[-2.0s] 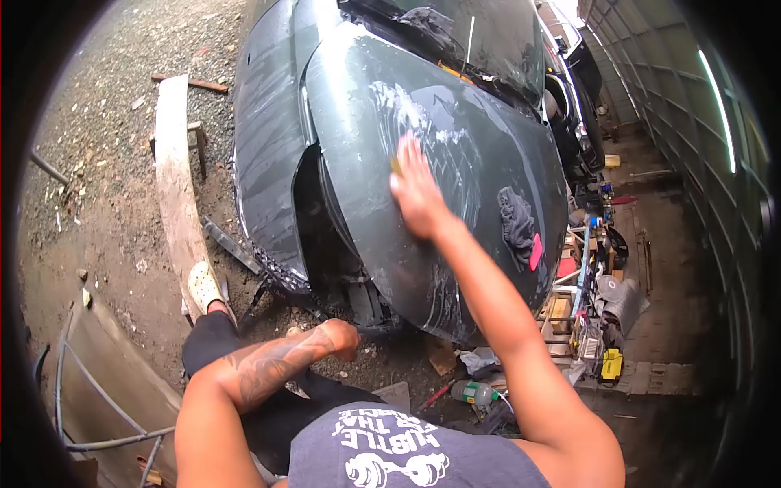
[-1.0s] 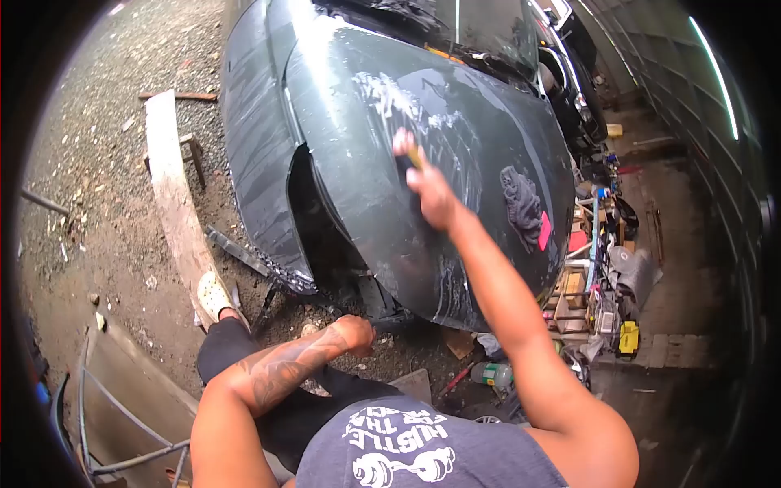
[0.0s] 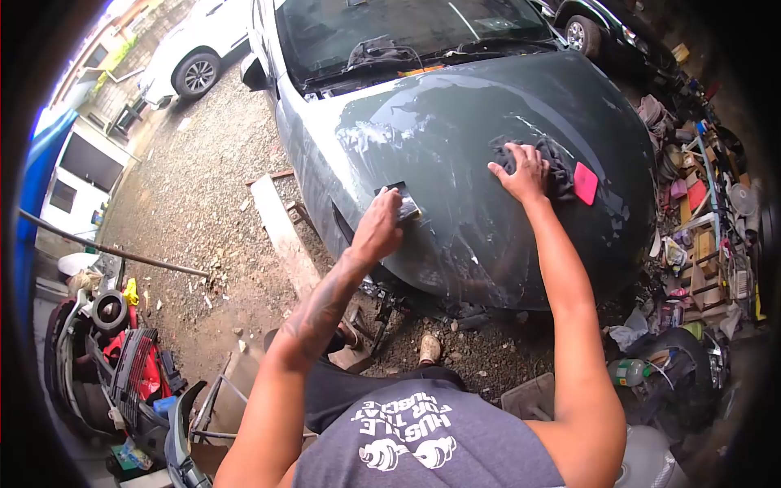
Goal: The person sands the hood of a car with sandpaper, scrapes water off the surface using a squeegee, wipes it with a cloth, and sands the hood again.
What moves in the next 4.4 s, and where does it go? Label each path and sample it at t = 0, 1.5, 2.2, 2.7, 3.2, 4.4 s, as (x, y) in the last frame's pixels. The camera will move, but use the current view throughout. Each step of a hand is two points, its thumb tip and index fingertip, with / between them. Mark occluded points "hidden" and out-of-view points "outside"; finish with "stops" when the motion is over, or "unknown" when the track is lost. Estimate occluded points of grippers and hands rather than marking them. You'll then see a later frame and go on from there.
black sandpaper with yellow backing: (399, 201) (407, 212) (414, 213) (390, 189) (397, 184) (415, 222)
left hand: (392, 221)/(398, 199) (425, 231)/(422, 203) (421, 228)/(420, 197) (399, 202)/(394, 177) (412, 195)/(401, 169) (424, 245)/(426, 212)
right hand: (492, 166)/(508, 145) (513, 160)/(525, 147) stops

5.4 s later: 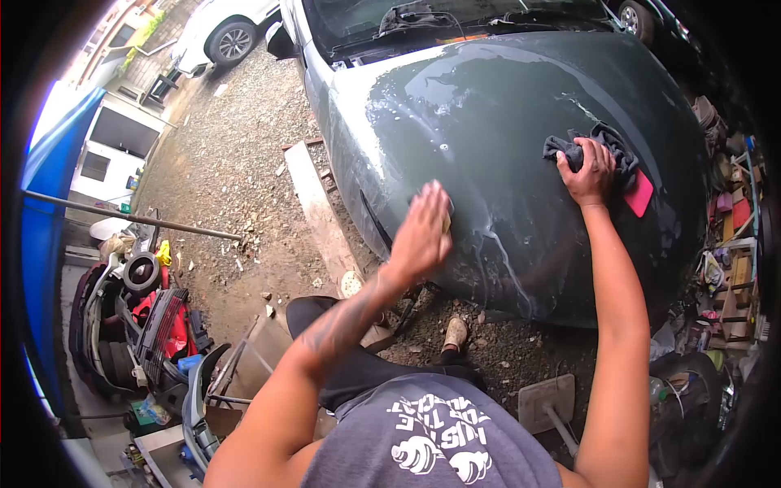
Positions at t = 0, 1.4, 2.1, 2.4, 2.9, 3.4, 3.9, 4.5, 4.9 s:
black sandpaper with yellow backing: (433, 210) (458, 222) (487, 187) (492, 152) (503, 222) (504, 211) (519, 237) (462, 225) (446, 192)
left hand: (440, 227)/(439, 190) (464, 249)/(471, 208) (494, 209)/(493, 171) (502, 178)/(498, 143) (506, 249)/(520, 215) (503, 224)/(495, 230) (357, 414)/(368, 385) (300, 479)/(317, 466) outside

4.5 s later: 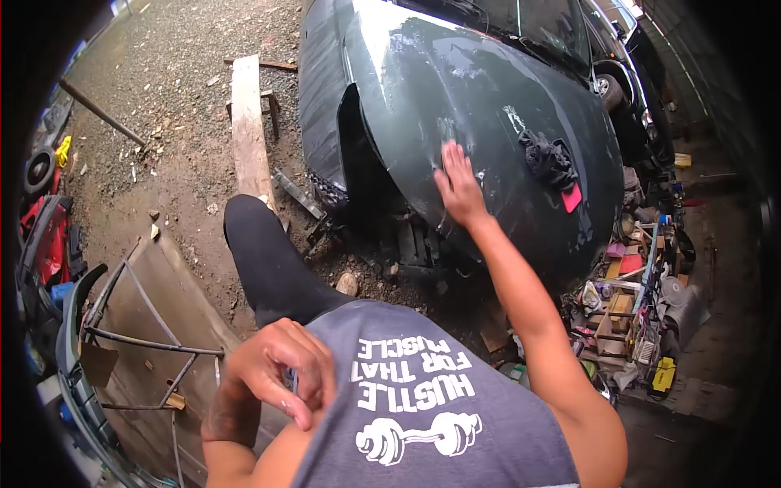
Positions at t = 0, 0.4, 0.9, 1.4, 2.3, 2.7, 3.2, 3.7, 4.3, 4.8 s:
black sandpaper with yellow backing: (453, 161) (447, 131) (439, 157) (443, 142) (440, 102) (425, 90) (425, 117) (440, 140) (455, 91) (452, 126)
left hand: (299, 426)/(319, 398) (304, 455)/(359, 442) (295, 422)/(364, 420) (230, 387)/(346, 465) (355, 184)/(343, 192) (363, 231)/(347, 230) (351, 228)/(335, 224) (344, 228)/(326, 225) (355, 228)/(343, 221) (356, 237)/(347, 230)
right hand: (437, 175)/(446, 145) (435, 142)/(446, 120) (434, 177)/(435, 148) (433, 159)/(437, 128) (437, 115)/(435, 93) (418, 109)/(422, 82) (424, 134)/(422, 108) (430, 155)/(440, 126) (447, 100)/(452, 84) (449, 139)/(452, 117)

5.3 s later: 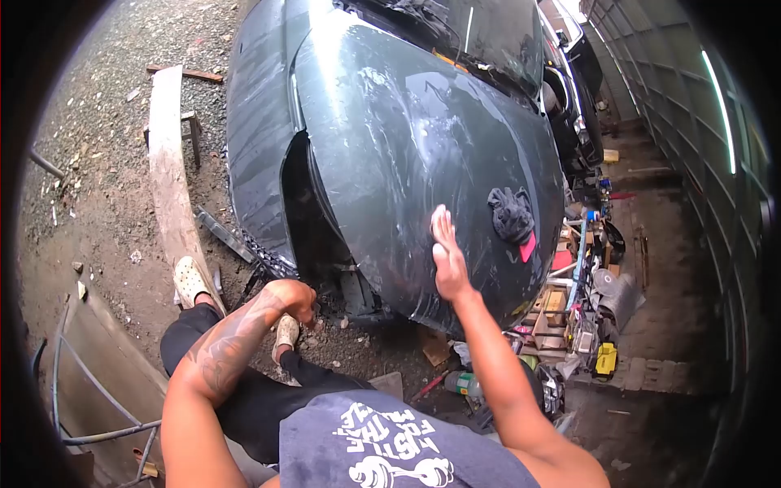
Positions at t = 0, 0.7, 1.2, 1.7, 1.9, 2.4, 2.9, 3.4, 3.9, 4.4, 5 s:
black sandpaper with yellow backing: (439, 226) (449, 199) (446, 220) (450, 180) (439, 177) (441, 218) (445, 203) (449, 180) (459, 159) (438, 201) (457, 174)
left hand: (319, 330)/(304, 314) (328, 334)/(311, 322) (327, 340)/(311, 325) (325, 337)/(311, 321) (333, 340)/(320, 323) (328, 340)/(318, 321) (325, 338)/(312, 323) (316, 334)/(306, 319) (327, 336)/(313, 318) (333, 333)/(316, 314) (326, 336)/(309, 314)
right hand: (438, 245)/(439, 211) (446, 217)/(449, 185) (445, 233)/(444, 202) (443, 192)/(448, 164) (433, 195)/(440, 164) (442, 225)/(441, 195) (444, 218)/(444, 189) (444, 189)/(448, 164) (453, 157)/(457, 142) (437, 216)/(436, 186) (458, 178)/(456, 157)

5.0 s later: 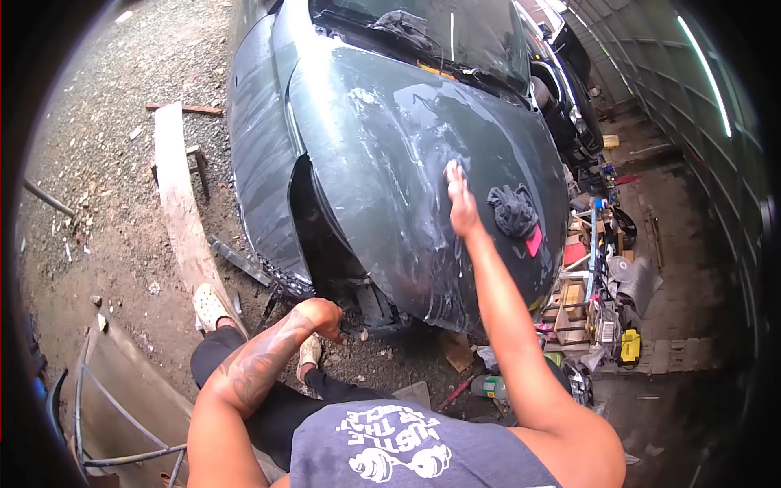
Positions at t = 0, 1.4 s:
black sandpaper with yellow backing: (453, 178) (435, 177)
right hand: (454, 182)/(451, 162) (433, 189)/(432, 161)

